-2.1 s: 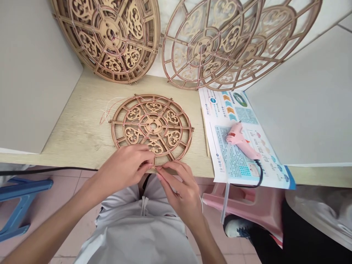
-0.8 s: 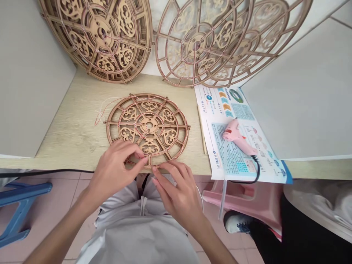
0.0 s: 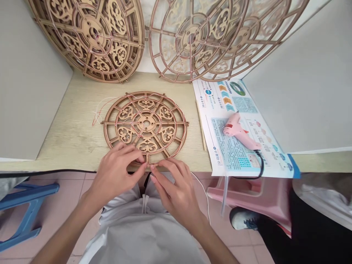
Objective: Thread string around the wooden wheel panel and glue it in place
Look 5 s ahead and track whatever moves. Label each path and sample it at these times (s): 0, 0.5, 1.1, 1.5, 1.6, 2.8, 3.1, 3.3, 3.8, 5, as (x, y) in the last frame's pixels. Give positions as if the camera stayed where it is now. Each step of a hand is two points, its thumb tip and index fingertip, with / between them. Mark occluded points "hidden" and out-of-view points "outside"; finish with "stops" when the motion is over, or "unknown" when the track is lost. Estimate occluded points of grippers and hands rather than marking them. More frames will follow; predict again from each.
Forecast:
left hand: (145, 162)/(141, 165) (145, 160)/(141, 165) (146, 156)/(140, 165) (142, 169)/(137, 181) (145, 175)/(139, 190) (127, 167)/(125, 179) (141, 163)/(139, 166) (143, 163)/(140, 166) (146, 161)/(142, 163) (147, 161)/(140, 165)
right hand: (156, 176)/(151, 169) (155, 175)/(151, 168) (155, 175)/(151, 169) (174, 178)/(167, 171) (178, 180)/(169, 172) (193, 200)/(208, 222) (194, 212)/(211, 234) (185, 192)/(182, 191) (158, 172)/(154, 165) (162, 167)/(155, 163)

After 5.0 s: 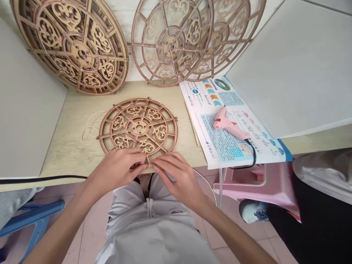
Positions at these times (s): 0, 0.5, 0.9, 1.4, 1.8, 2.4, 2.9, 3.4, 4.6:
pink hot glue gun: (227, 124) (227, 124) (227, 124) (227, 124) (227, 124) (227, 124) (225, 125) (239, 148) (171, 182)
thin cream string: (91, 123) (89, 125) (88, 125) (88, 125) (87, 124) (105, 101) stops
left hand: (144, 164)/(138, 169) (143, 165)/(137, 168) (142, 164)/(139, 168) (144, 166)/(139, 170) (140, 170)/(136, 167) (150, 162)/(149, 153) (152, 163)/(151, 163) (150, 156)/(148, 157) (149, 158)/(149, 158)
right hand: (158, 168)/(151, 165) (152, 164)/(152, 168) (156, 163)/(153, 169) (152, 161)/(152, 167) (170, 162)/(165, 149) (245, 152)/(249, 141) (231, 133)/(228, 125) (222, 168)/(221, 156) (175, 194)/(170, 188)

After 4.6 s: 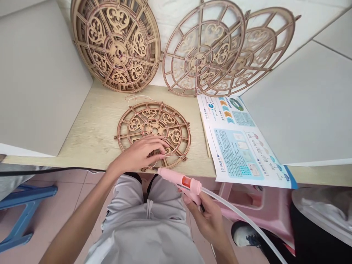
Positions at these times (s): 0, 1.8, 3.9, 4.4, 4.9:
pink hot glue gun: (183, 184) (202, 183) (206, 178) (203, 182) (199, 193)
right hand: (185, 196)/(179, 190) (199, 198)/(202, 181) (212, 197)/(208, 177) (209, 203)/(206, 182) (199, 212)/(199, 199)

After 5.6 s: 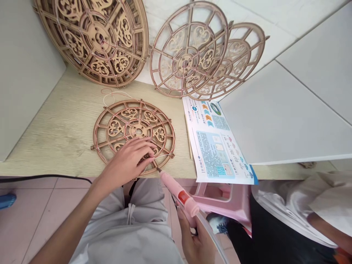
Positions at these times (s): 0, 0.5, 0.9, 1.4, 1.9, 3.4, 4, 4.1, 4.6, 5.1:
pink hot glue gun: (181, 197) (201, 177) (208, 156) (213, 139) (216, 140) stops
left hand: (155, 158)/(152, 159) (154, 159)/(151, 160) (154, 157)/(152, 159) (141, 167)/(141, 168) (142, 174)/(141, 174) stops
right hand: (178, 215)/(181, 199) (205, 198)/(201, 176) unknown

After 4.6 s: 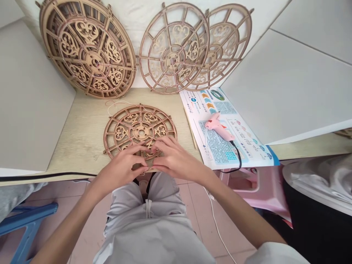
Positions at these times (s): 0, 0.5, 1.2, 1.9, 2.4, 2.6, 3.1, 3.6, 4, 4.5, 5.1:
thin cream string: (114, 103) (114, 104) (116, 103) (121, 102) (121, 102) (121, 102) (121, 101) (124, 100) (127, 100) (131, 100) (133, 100)
left hand: (148, 167)/(147, 171) (146, 168)/(147, 171) (145, 168)/(145, 171) (151, 164)/(149, 168) (151, 165)/(149, 169) (152, 164)/(152, 167) (168, 153)/(167, 156) (168, 155)/(168, 158) (165, 157)/(166, 160) (161, 164)/(160, 164) (151, 169)/(155, 170)
right hand: (150, 167)/(153, 166) (154, 164)/(159, 165) (157, 162)/(156, 161) (167, 166)/(161, 165) (166, 162)/(164, 160) (167, 167)/(165, 160) (167, 174)/(169, 160) (167, 174)/(165, 162) (170, 176)/(162, 166) (169, 160)/(166, 160) (160, 164)/(160, 165)

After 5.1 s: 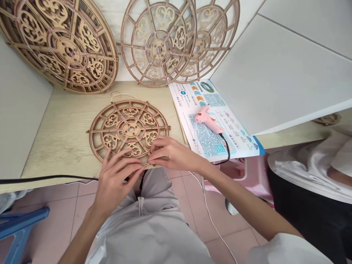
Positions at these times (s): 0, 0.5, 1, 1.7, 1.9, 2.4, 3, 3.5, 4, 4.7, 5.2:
left hand: (139, 168)/(142, 169) (137, 168)/(138, 168) (137, 169)/(139, 167) (135, 171)/(138, 168) stops
right hand: (148, 162)/(148, 163) (147, 164)/(148, 164) (144, 166)/(149, 165) (140, 166)/(144, 168) (139, 168)/(142, 169) (146, 162)/(143, 165) (146, 165)/(153, 166) stops

